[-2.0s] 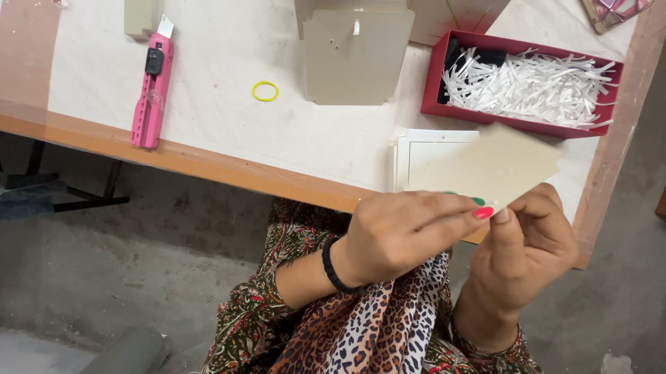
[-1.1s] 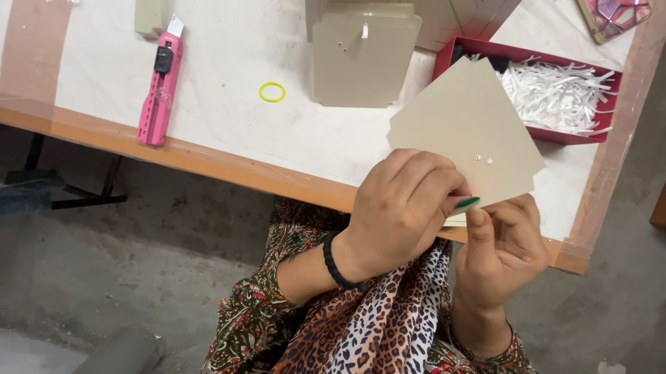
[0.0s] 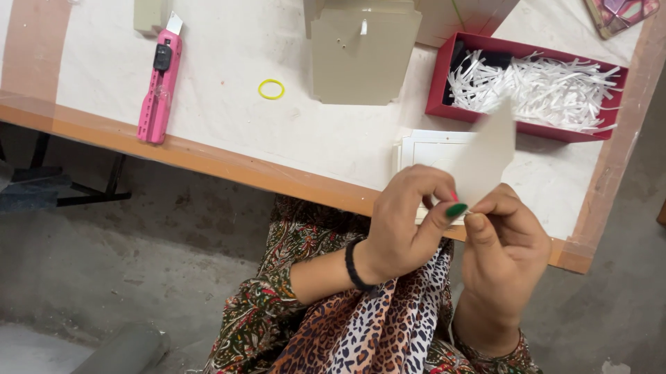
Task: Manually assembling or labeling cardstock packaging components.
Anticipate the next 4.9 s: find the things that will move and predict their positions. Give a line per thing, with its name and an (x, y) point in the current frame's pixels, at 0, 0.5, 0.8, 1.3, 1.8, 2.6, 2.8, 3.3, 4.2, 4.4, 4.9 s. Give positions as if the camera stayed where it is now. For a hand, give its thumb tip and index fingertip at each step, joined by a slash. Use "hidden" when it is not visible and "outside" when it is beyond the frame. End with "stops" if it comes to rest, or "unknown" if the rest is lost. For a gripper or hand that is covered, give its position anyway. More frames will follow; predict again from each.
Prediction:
cream notched cardstock tag: (483, 162) (441, 152) (428, 153) (381, 144) (364, 22) (374, 53) stops
short white ribbon: (466, 211) (451, 217) (435, 222) (392, 200) (387, 133) (380, 19) stops
short white ribbon: hidden hidden hidden hidden hidden hidden (531, 45) (506, 56) (524, 117) (508, 135) (461, 190)
left hand: (459, 205)/(448, 192) (451, 211)/(437, 204) (447, 211)/(430, 204) (418, 183)/(411, 171) (364, 117)/(356, 98) (362, 117)/(357, 105) (366, 122)/(362, 111) (444, 142)/(451, 135) (423, 137)/(445, 125) (466, 180)/(497, 180) (463, 203)/(468, 162)
right hand: (472, 217)/(473, 214) (460, 226)/(471, 218) (458, 219)/(467, 214) (440, 176)/(444, 179) outside (515, 66)/(516, 61) (533, 55)/(539, 47) (504, 60)/(515, 51) (542, 85)/(538, 84) (513, 145)/(505, 148) (468, 191)/(468, 187)

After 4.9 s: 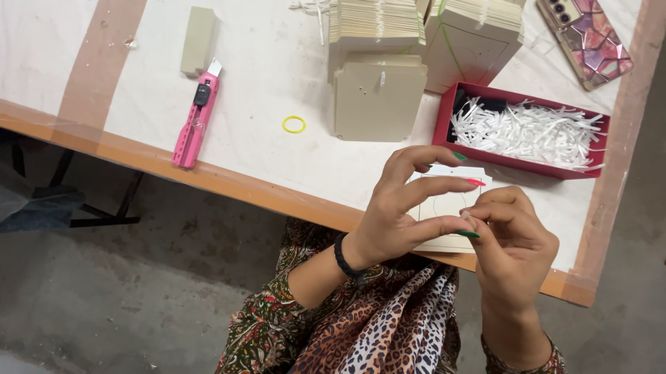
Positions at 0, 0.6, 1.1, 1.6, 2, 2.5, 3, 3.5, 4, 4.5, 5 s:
cream notched cardstock tag: (445, 207) (445, 207) (445, 207) (445, 207) (445, 207) (452, 195) (483, 200) (482, 194) (502, 206) (490, 183) (480, 164)
short white ribbon: (464, 215) (471, 228) (467, 217) hidden hidden hidden (470, 221) (477, 225) (485, 230) (493, 235) (485, 222)
left hand: (467, 225)/(469, 188) (459, 234)/(462, 227) (461, 223)/(453, 214) (436, 236)/(437, 163) (436, 234)/(442, 169) (437, 225)/(445, 162) (446, 219)/(463, 205) (453, 223)/(458, 212) (444, 224)/(467, 214) (457, 240)/(482, 231) (449, 236)/(467, 227)
right hand: (470, 218)/(471, 214) (457, 235)/(463, 213) (458, 222)/(465, 215) (468, 190)/(473, 189) (459, 190)/(464, 188) (457, 189)/(461, 186) (475, 223)/(476, 224) (452, 232)/(468, 217) (499, 230)/(498, 234) (503, 225)/(502, 219) (491, 230)/(481, 228)

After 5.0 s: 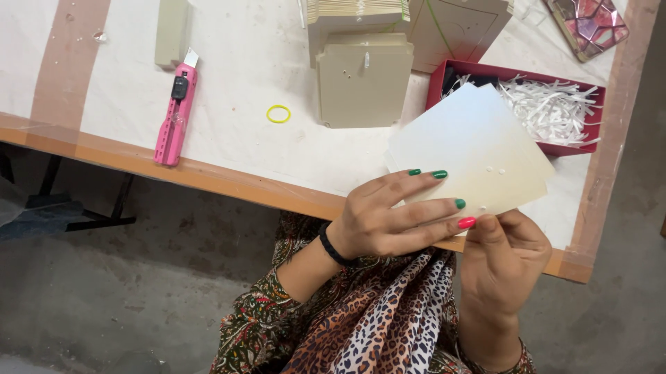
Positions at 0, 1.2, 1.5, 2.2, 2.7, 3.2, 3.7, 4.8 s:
cream notched cardstock tag: (470, 156) (481, 166) (486, 164) (489, 172) (457, 156) (451, 154) (369, 88) (365, 94)
short white ribbon: (483, 210) (475, 217) (477, 217) (466, 209) (470, 222) (469, 218) hidden (372, 70)
left hand: (445, 228)/(462, 219) (456, 203)/(450, 193) (459, 202)/(449, 193) (453, 209)/(461, 194) (457, 215)/(445, 206) (455, 210)/(446, 201) (403, 180)/(396, 169) (414, 183)/(411, 176)
right hand: (490, 218)/(479, 216) (472, 219)/(474, 204) (479, 229)/(486, 211) (487, 215)/(484, 211) (463, 229)/(476, 222) (465, 222)/(474, 221) (390, 67)/(397, 65) (470, 99)/(469, 93)

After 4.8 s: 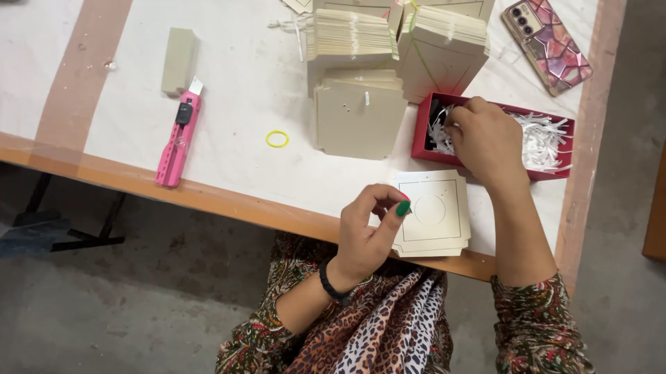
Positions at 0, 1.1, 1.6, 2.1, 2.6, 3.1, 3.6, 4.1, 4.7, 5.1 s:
cream notched cardstock tag: (430, 211) (430, 211) (430, 211) (430, 211) (430, 211) (430, 211) (440, 209) (436, 210) (450, 220) (450, 212)
short white ribbon: hidden (434, 211) (435, 220) hidden hidden hidden hidden hidden (471, 234) hidden
left hand: (404, 205)/(401, 198) (422, 207)/(425, 213) (427, 233)/(432, 210) (418, 228)/(422, 219) (426, 237)/(430, 231) (426, 240)/(421, 231) (421, 241)/(434, 191) (424, 225)/(423, 183) (411, 218)/(434, 205) (429, 232)/(433, 222)
right hand: (451, 126)/(451, 121) (427, 218)/(422, 224) (438, 223)/(443, 214) (414, 236)/(427, 216) (427, 236)/(429, 224) (425, 244)/(425, 235) (447, 198)/(453, 200) (447, 194)/(450, 196) (472, 235)/(477, 235) (432, 234)/(444, 227)

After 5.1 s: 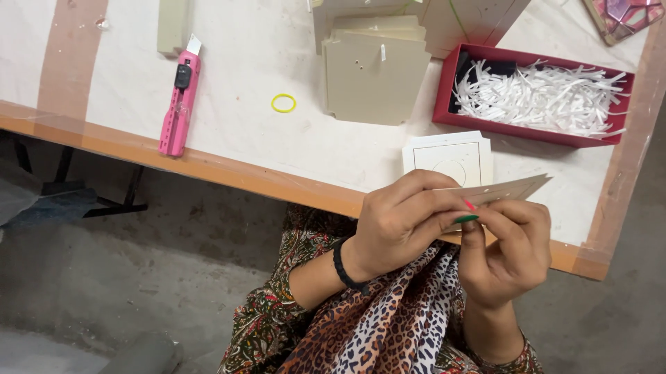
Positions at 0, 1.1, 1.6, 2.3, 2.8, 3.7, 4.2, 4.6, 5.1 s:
cream notched cardstock tag: (489, 193) (568, 171) (537, 139) (507, 177) (494, 187) (484, 190) (452, 166) (430, 176) (394, 84)
short white ribbon: hidden hidden (539, 203) (494, 224) (485, 226) (474, 219) (466, 224) (461, 211) (433, 152)
left hand: (459, 211)/(466, 200) (476, 206)/(502, 203) (504, 255)/(510, 211) (468, 213)/(458, 206) (453, 216)/(458, 219) (452, 215)/(451, 213) (453, 217)/(443, 210) (446, 209)/(437, 207) (409, 190)/(401, 171)
right hand: (462, 212)/(478, 206) (502, 198)/(499, 202) (515, 209)/(506, 201) (478, 226)/(476, 219) (479, 231)/(476, 224) (468, 228)/(468, 224) (457, 230)/(467, 222) (469, 208)/(474, 201) (418, 52)/(427, 32)

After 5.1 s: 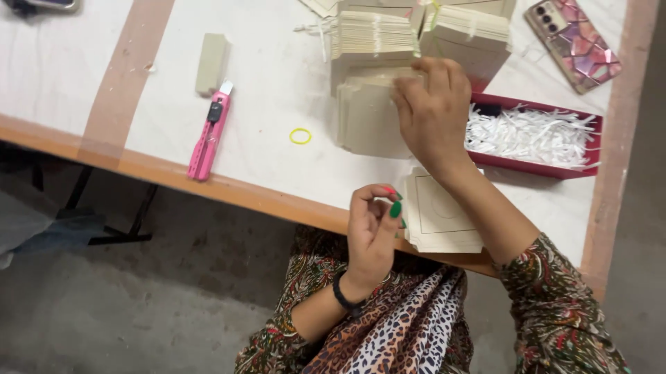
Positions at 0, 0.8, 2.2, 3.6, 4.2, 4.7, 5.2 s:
cream notched cardstock tag: (442, 211) (442, 211) (442, 211) (442, 211) (444, 207) (475, 204) (471, 201)
short white ribbon: (414, 172) (377, 103) stops
short white ribbon: hidden hidden (453, 231) (451, 214) (456, 216) (462, 218) (459, 224)
left hand: (397, 209)/(389, 193) (400, 207)/(394, 191) (452, 243)/(449, 211) (430, 223)/(429, 201) (436, 192)/(444, 156) (445, 219)/(449, 208) (446, 223)/(446, 214)
right hand: (396, 95)/(402, 79) (470, 112)/(474, 109) (457, 236)/(457, 229) (452, 215)/(455, 212) (462, 183)/(467, 182) (452, 218)/(464, 220) (457, 224)/(460, 225)

